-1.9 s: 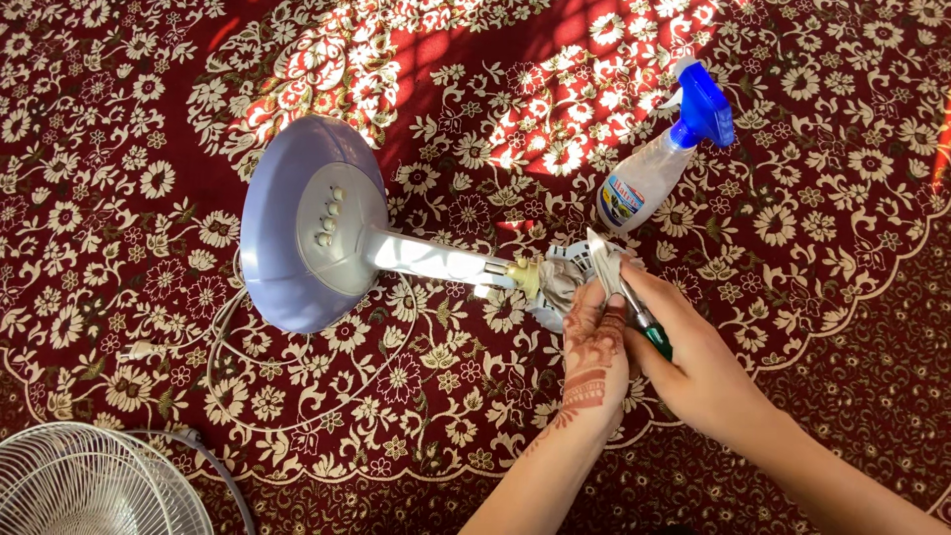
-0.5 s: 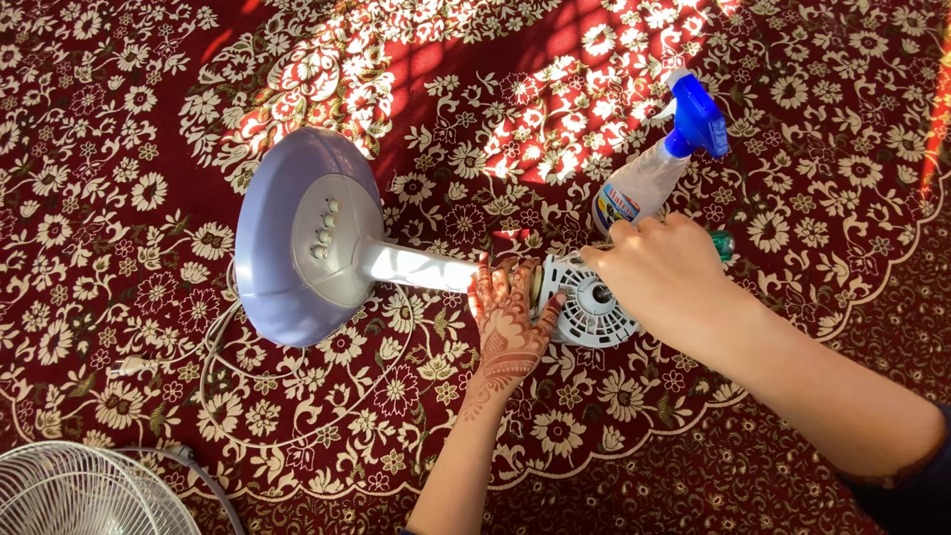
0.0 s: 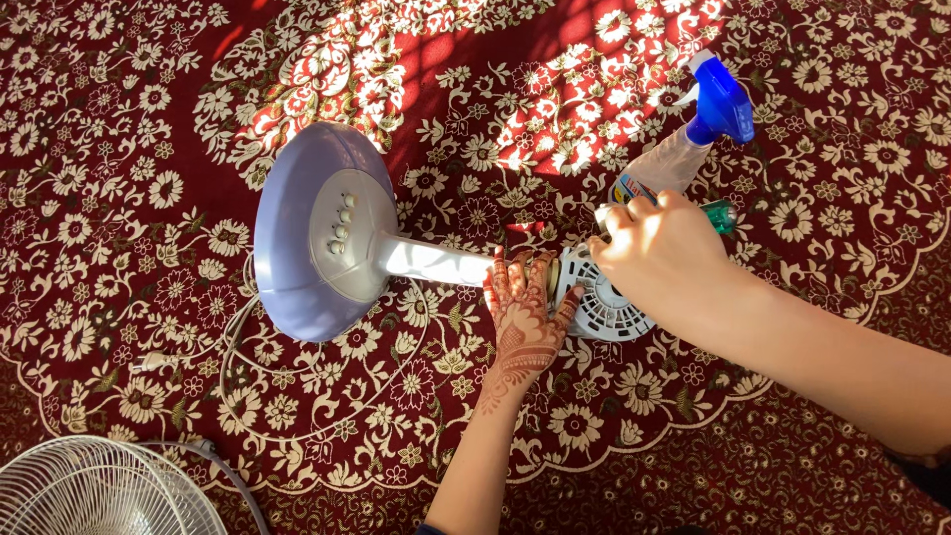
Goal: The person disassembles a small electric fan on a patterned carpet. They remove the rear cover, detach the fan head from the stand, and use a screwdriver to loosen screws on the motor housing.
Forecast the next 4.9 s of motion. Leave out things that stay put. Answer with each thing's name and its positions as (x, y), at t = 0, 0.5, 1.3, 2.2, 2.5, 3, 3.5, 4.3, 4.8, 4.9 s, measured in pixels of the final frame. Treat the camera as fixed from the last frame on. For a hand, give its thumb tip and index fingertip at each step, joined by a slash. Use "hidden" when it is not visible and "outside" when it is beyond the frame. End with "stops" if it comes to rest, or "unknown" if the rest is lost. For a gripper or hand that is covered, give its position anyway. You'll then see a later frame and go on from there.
green-handled screwdriver: (687, 218) (680, 211) (670, 231) (727, 256) (709, 257) (721, 270) (723, 243) (668, 243) (656, 245) (653, 244)
beige cleaning cloth: (603, 217) (596, 217) hidden (620, 263) (608, 258) (597, 247) (582, 244) (572, 247) stops
left hand: (579, 288)/(542, 252) (580, 289)/(541, 257) (576, 287)/(540, 254) (584, 292)/(555, 258) (584, 257)/(562, 253) (564, 266)/(559, 260) (551, 267)/(543, 254) (545, 252)/(543, 247) (548, 264)/(547, 256) (547, 264)/(546, 256)
right hand: (648, 262)/(613, 242) (650, 265)/(625, 240) (632, 269)/(629, 245) (661, 269)/(640, 249) (648, 257)/(666, 256) (683, 233)/(685, 238) (688, 224)/(662, 215) (622, 247)/(606, 245) (613, 254)/(599, 255) (610, 254)/(596, 256)

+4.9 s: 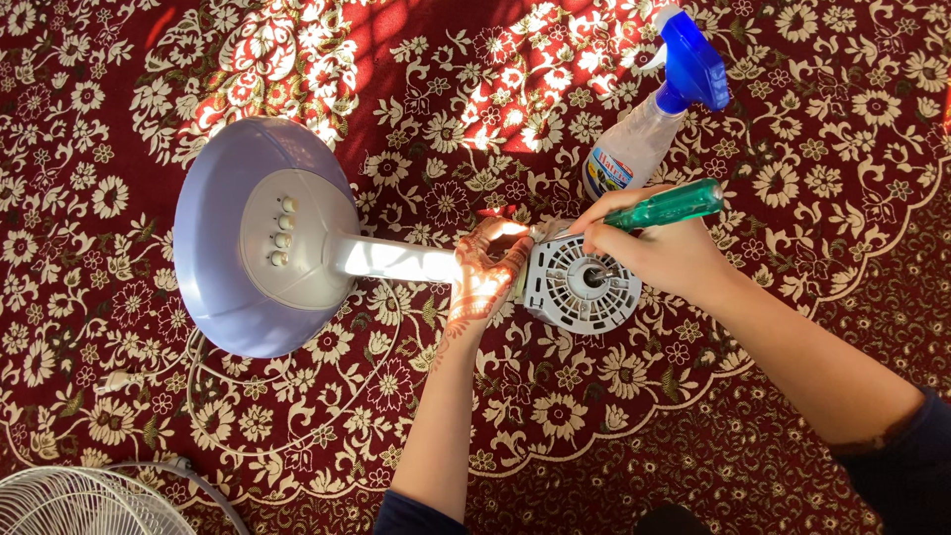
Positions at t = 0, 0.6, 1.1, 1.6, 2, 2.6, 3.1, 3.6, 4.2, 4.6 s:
green-handled screwdriver: (636, 215) (567, 284) (558, 329) (557, 338) (587, 322) (681, 275) (680, 274) (680, 273) (662, 273) (536, 305)
beige cleaning cloth: (553, 227) (553, 231) hidden hidden hidden (551, 220) (557, 223) (622, 219) (589, 203) (532, 215)
left hand: (527, 240)/(526, 231) (530, 273)/(542, 236) (535, 238)/(537, 215) (536, 240)/(540, 220) (547, 242)/(545, 223) (539, 256)/(530, 229) (524, 263)/(533, 267) (518, 270)/(516, 251) (531, 245)/(545, 251) (425, 216)/(469, 230)
right hand: (590, 229)/(575, 231) (548, 280)/(556, 278) (559, 302)/(546, 277) (562, 312)/(549, 284) (565, 292)/(550, 270) (678, 265)/(660, 249) (616, 267)/(612, 234) (673, 299)/(700, 283) (679, 297)/(656, 304) (537, 336)/(551, 335)

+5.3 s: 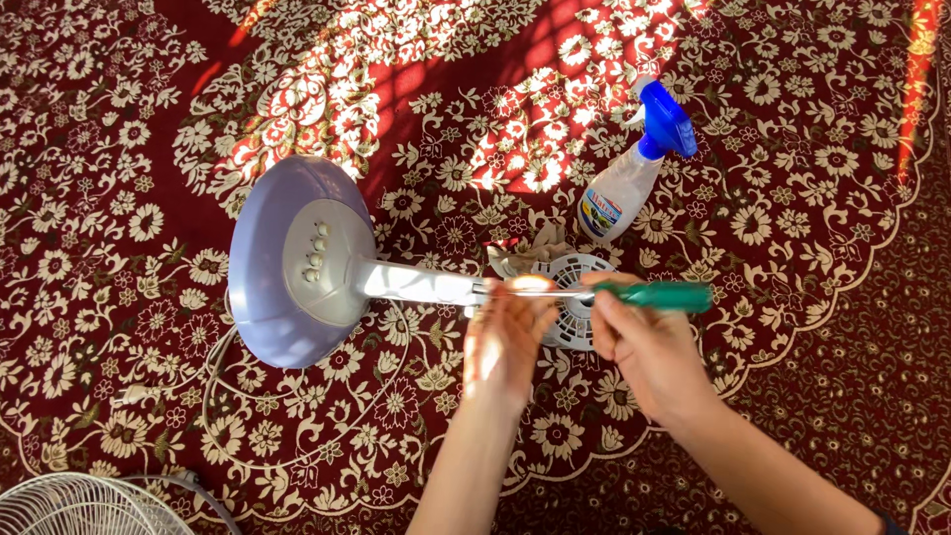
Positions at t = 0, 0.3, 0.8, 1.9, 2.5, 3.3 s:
green-handled screwdriver: (617, 294) (636, 247) (594, 238) (581, 257) (575, 256) (632, 306)
left hand: (489, 288)/(513, 288) (533, 302)/(510, 282) (549, 318)/(509, 277) (551, 319)/(511, 277) (551, 318)/(512, 274) (557, 336)/(511, 279)
right hand: (601, 303)/(584, 288) (593, 254)/(588, 257) (561, 247)/(568, 246) (551, 265)/(554, 260) (547, 264)/(553, 262) (635, 319)/(653, 317)

